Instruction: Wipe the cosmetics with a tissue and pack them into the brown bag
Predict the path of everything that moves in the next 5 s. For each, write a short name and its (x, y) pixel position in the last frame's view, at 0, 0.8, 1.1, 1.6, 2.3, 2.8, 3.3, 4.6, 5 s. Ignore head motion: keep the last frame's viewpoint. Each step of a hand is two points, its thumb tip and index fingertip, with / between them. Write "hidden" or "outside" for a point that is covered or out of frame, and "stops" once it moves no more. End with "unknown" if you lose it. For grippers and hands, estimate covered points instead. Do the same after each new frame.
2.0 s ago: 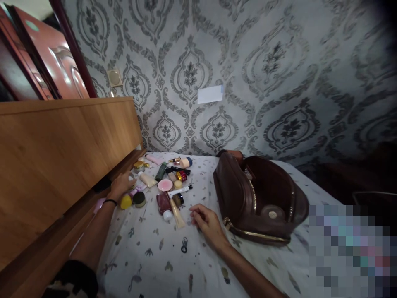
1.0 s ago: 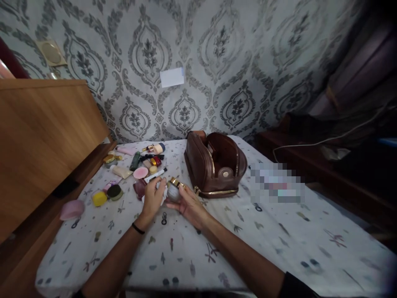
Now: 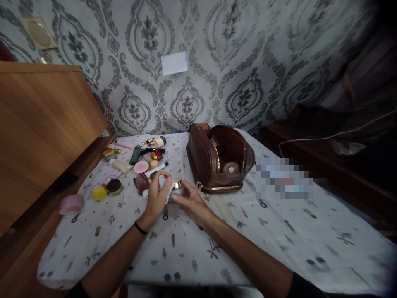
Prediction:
white tissue: (167, 190) (170, 189) (167, 187) (159, 187) (163, 198) (150, 172) (181, 178) (150, 185) (159, 185)
frosted jar with gold lid: (176, 190) (178, 194) (174, 202) (176, 190) (181, 184) (180, 183) (178, 194) (171, 194) (175, 190)
left hand: (169, 176)/(170, 177) (177, 185)/(183, 181) (173, 182)/(176, 177) (160, 170)/(168, 169) (157, 191)/(166, 189) (150, 166)/(149, 168) (177, 186)/(184, 183) (143, 162)/(149, 175) unknown
right hand: (171, 195)/(173, 182) (171, 201)/(173, 185) (172, 209)/(169, 190) (169, 200)/(172, 182) (180, 184)/(179, 178) (183, 182)/(180, 183) (174, 191)/(171, 182) (166, 207)/(169, 187) (169, 200)/(172, 183)

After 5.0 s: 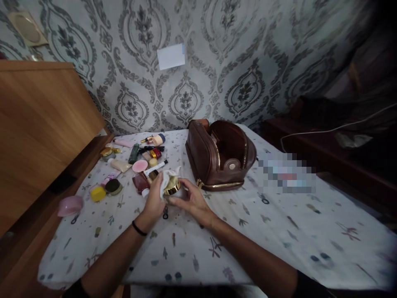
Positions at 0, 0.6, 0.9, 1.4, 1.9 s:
white tissue: (158, 184) (171, 183) (165, 183) (164, 193) (172, 197)
frosted jar with gold lid: (175, 190) (178, 196) (174, 198) (176, 186) (181, 184)
right hand: (169, 199)/(171, 182) (173, 201)/(173, 185) (171, 205)/(168, 184) (170, 196)/(175, 174) (185, 178)/(177, 170)

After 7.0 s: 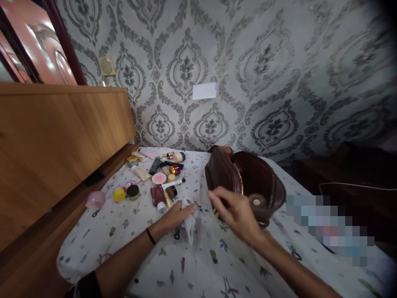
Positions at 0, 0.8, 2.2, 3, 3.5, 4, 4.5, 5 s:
white tissue: (189, 219) (161, 176) (194, 204) (191, 203) (170, 174) (135, 154) (138, 150) (187, 193)
frosted jar with gold lid: (131, 160) (131, 160) (131, 160) (131, 160) (131, 160) (131, 160) (155, 176) (195, 204)
round pink compact: (159, 178) hidden (196, 216) (188, 204) (184, 197) stops
left hand: (197, 203)/(196, 205) (163, 178)/(160, 176) (196, 208)/(200, 194) (188, 204)/(193, 197) (166, 177)/(169, 173) (137, 155)/(134, 152) (145, 152)/(141, 150) (202, 209)/(204, 194)
right hand: (210, 193)/(214, 205) (185, 209)/(187, 220) (202, 199)/(193, 205) (197, 205)/(190, 197) (195, 207)/(190, 201) (194, 209)/(189, 202) (192, 210)/(189, 205) (200, 200)/(190, 202)

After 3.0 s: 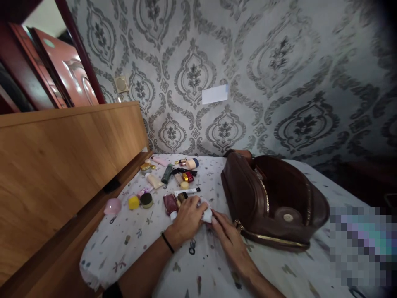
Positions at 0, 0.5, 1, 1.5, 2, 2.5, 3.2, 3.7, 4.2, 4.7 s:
white tissue: (206, 214) (182, 182) (148, 163) (150, 159) (200, 204) (198, 211) (200, 223) (199, 219) (198, 215) (202, 218)
frosted jar with gold lid: (145, 167) (145, 167) (145, 167) (166, 184) (207, 217) (214, 216) (207, 230) (202, 227) (215, 223) (215, 225)
round pink compact: (203, 216) (198, 207) stops
left hand: (203, 215)/(208, 208) (178, 186)/(181, 181) (150, 164)/(146, 161) (157, 160)/(153, 158) (216, 223)/(219, 206) (199, 199)/(203, 197) (206, 217)/(209, 209) unknown
right hand: (212, 218)/(205, 208) (210, 220)/(204, 213) (210, 222)/(204, 214) (207, 223)/(203, 217) (215, 213)/(204, 214) (219, 220)/(217, 213) (196, 248)/(206, 215) (197, 250)/(209, 211) (203, 234)/(217, 211) (204, 236)/(217, 215)

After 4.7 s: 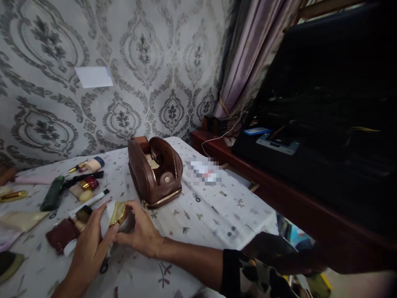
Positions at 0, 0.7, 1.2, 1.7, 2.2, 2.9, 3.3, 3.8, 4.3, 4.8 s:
white tissue: (105, 222) (109, 220) (107, 238) (104, 228) (101, 226) (97, 222) (116, 221) (112, 221) (106, 221) (117, 219)
frosted jar with gold lid: (122, 218) (115, 227) (116, 244) (117, 236) (119, 234) (117, 226) (128, 214) (126, 217) (124, 213) (127, 218)
left hand: (113, 221)/(110, 204) (107, 228)/(120, 212) (112, 233)/(120, 220) (108, 222)/(109, 231) (98, 217)/(103, 231) (90, 211)/(105, 209) (131, 230)/(113, 198) (124, 231)/(111, 198) (108, 223)/(114, 207) (119, 225)/(121, 203)
right hand: (105, 243)/(120, 208) (102, 250)/(106, 221) (110, 242)/(100, 239) (107, 245)/(103, 220) (104, 249)/(107, 216) (102, 247)/(106, 212) (123, 205)/(110, 212) (119, 207)/(106, 212) (123, 205)/(116, 208) (122, 204)/(111, 215)

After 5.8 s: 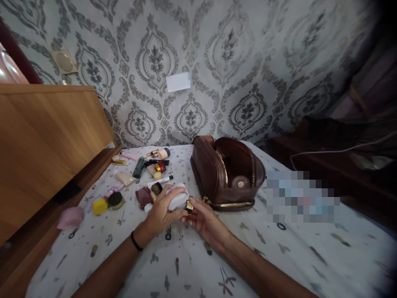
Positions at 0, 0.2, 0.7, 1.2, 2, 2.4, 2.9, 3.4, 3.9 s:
white tissue: (177, 199) (173, 199) (168, 198) (170, 202) (173, 206) (171, 203) (172, 205) (175, 207) (176, 204)
frosted jar with gold lid: (184, 204) (182, 203) (180, 197) (181, 199) (185, 195) (187, 194) (184, 196) (193, 196) (185, 203)
right hand: (190, 199)/(188, 204) (190, 201)/(191, 198) (186, 206)/(187, 187) (183, 211)/(185, 186) (185, 207)/(188, 185) (188, 205)/(189, 185) (185, 207)/(189, 184) (188, 203)/(192, 184) (185, 212)/(184, 189)

